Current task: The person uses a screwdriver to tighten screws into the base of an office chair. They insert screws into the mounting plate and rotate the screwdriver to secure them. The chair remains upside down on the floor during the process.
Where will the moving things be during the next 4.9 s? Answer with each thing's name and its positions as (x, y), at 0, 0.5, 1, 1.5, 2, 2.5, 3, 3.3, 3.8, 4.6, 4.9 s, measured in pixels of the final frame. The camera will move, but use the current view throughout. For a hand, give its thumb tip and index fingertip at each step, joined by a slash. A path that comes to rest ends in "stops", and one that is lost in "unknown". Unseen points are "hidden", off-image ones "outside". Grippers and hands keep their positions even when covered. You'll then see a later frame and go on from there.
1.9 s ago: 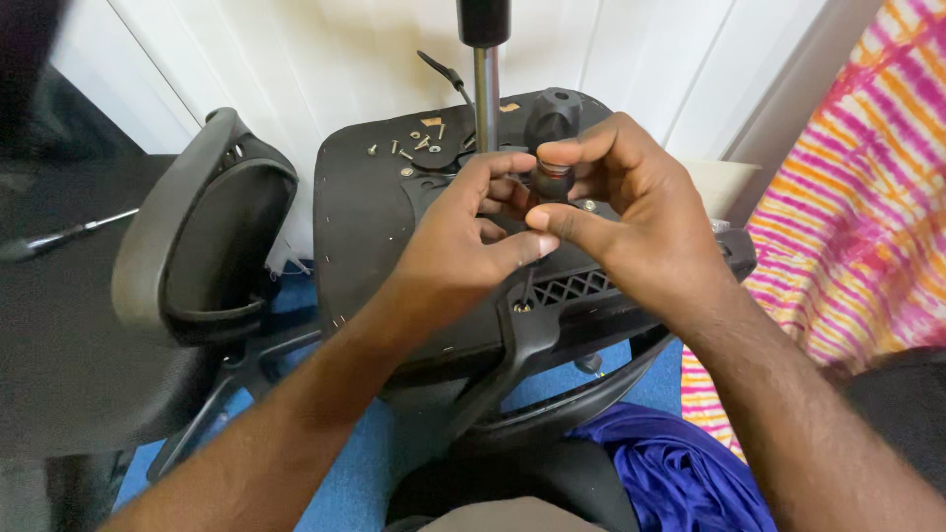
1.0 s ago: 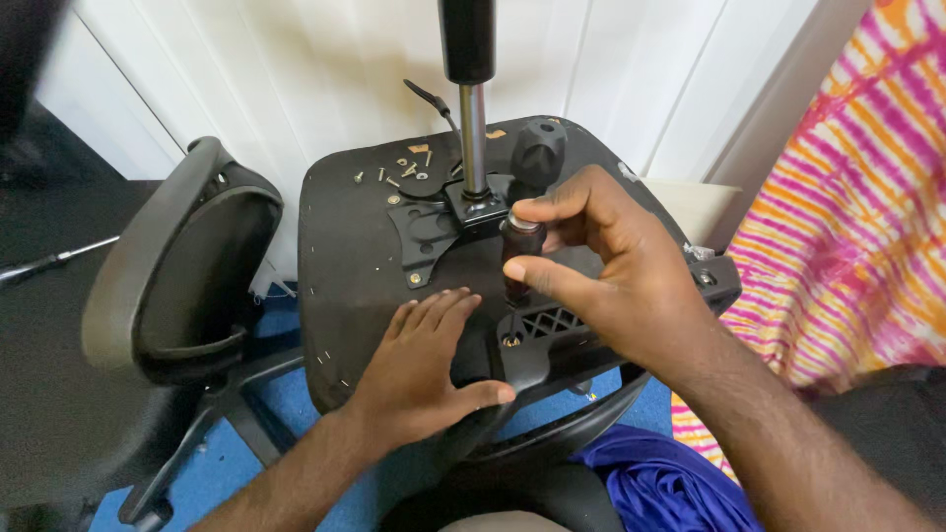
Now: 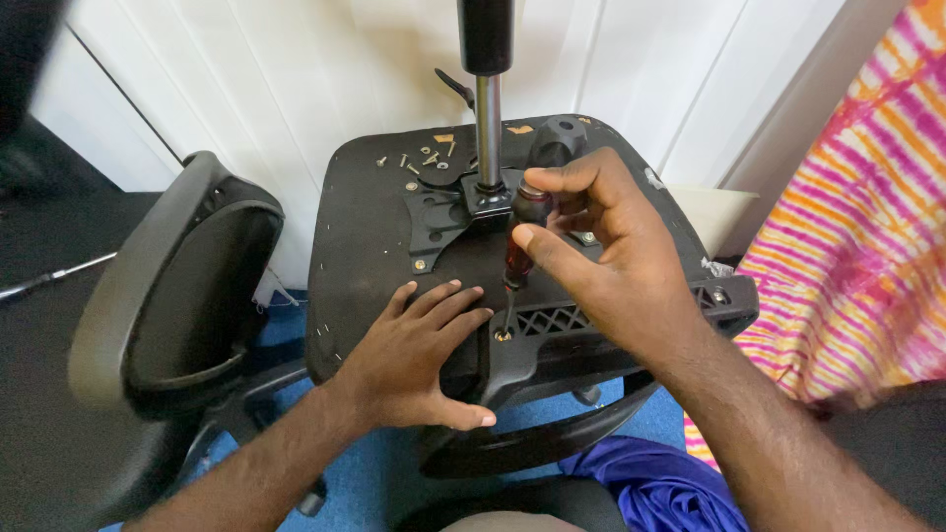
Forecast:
screwdriver with red and black handle: (522, 247) (510, 245) (521, 232) (509, 235) (510, 230) (517, 242) (523, 239) (515, 240) (529, 240) (521, 236) (517, 239)
left hand: (491, 427)/(473, 314) (486, 422)/(481, 301) (521, 273)/(514, 223) (502, 248)/(492, 216) (510, 257)/(509, 212) (503, 251)/(518, 223) (526, 255)/(509, 208) (498, 235)/(505, 213) (535, 259)/(523, 214) (523, 258)/(514, 210) (525, 243)/(513, 203)
right hand: (522, 236)/(532, 185) (516, 244)/(518, 183) (493, 242)/(531, 187) (521, 222)/(510, 174) (484, 232)/(510, 186) (526, 217)/(529, 185) (504, 221)/(539, 190) (530, 222)/(524, 190) (504, 230)/(541, 196) (507, 229)/(536, 190) (510, 213)/(528, 183)

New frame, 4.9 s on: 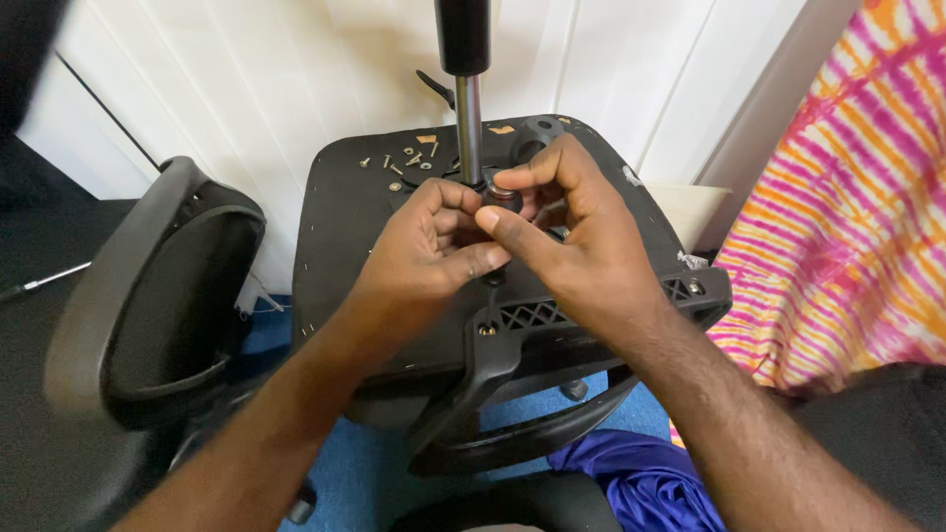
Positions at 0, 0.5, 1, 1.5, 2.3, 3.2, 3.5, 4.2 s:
left hand: (505, 247)/(492, 207) (499, 253)/(492, 223) (511, 243)/(506, 206) (474, 241)/(481, 223) (476, 243)/(498, 214) (496, 263)/(498, 185) (489, 247)/(490, 169) (468, 236)/(477, 177)
right hand: (489, 217)/(506, 188) (515, 217)/(512, 187) (497, 216)/(514, 185) (501, 223)/(509, 193) (494, 221)/(484, 191) (482, 230)/(500, 192) (480, 219)/(497, 187) (494, 217)/(479, 180)

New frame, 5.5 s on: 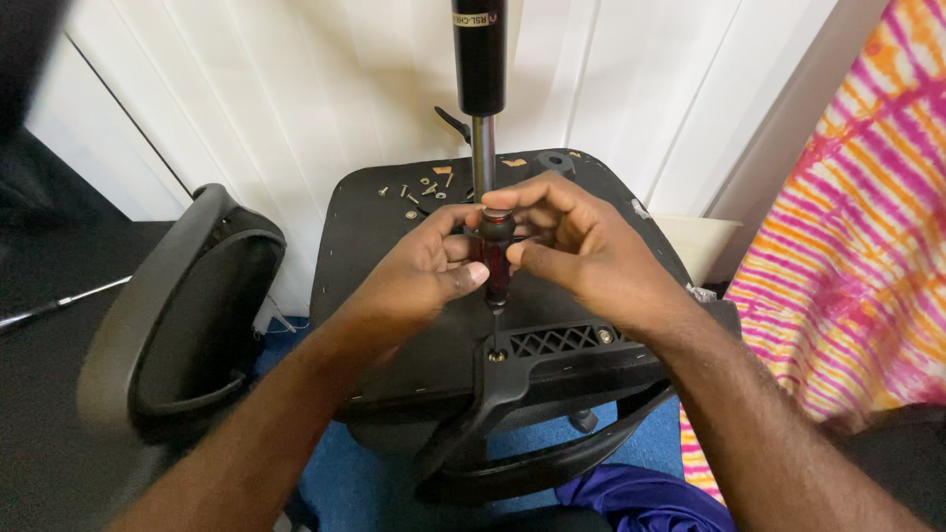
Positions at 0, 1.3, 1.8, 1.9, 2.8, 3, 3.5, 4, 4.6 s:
left hand: (481, 271)/(497, 220) (491, 279)/(502, 215) (514, 284)/(497, 203) (504, 281)/(488, 204) (525, 280)/(490, 182) (517, 276)/(486, 187) (493, 273)/(504, 204) (515, 281)/(482, 193) (491, 280)/(490, 202)
right hand: (517, 254)/(491, 209) (504, 251)/(486, 204) (491, 261)/(507, 222) (498, 259)/(503, 218) (491, 270)/(501, 229) (490, 270)/(490, 219) (513, 253)/(487, 207) (490, 268)/(495, 216) (508, 259)/(498, 215)

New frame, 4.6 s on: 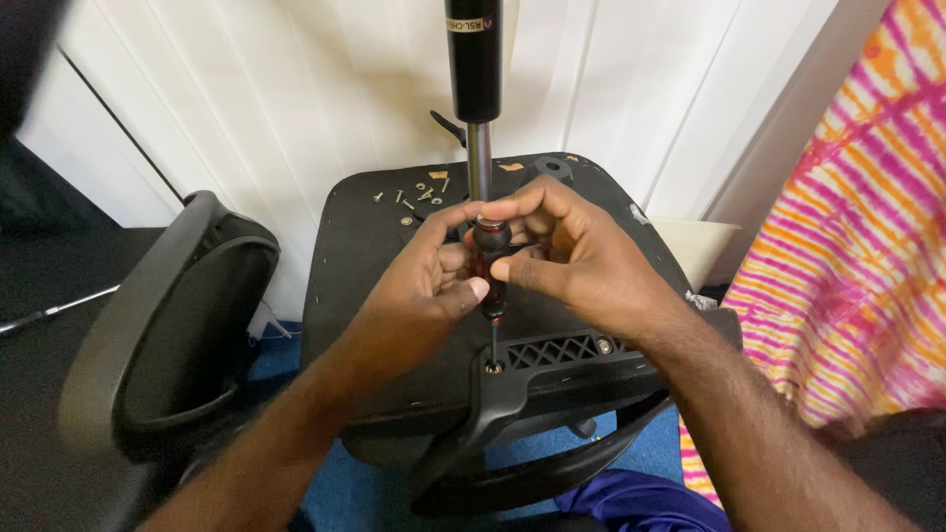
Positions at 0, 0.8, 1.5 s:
left hand: (483, 289)/(482, 210) (499, 285)/(498, 250) (514, 295)/(487, 247)
right hand: (500, 267)/(489, 223) (496, 269)/(495, 221) (482, 280)/(496, 229)

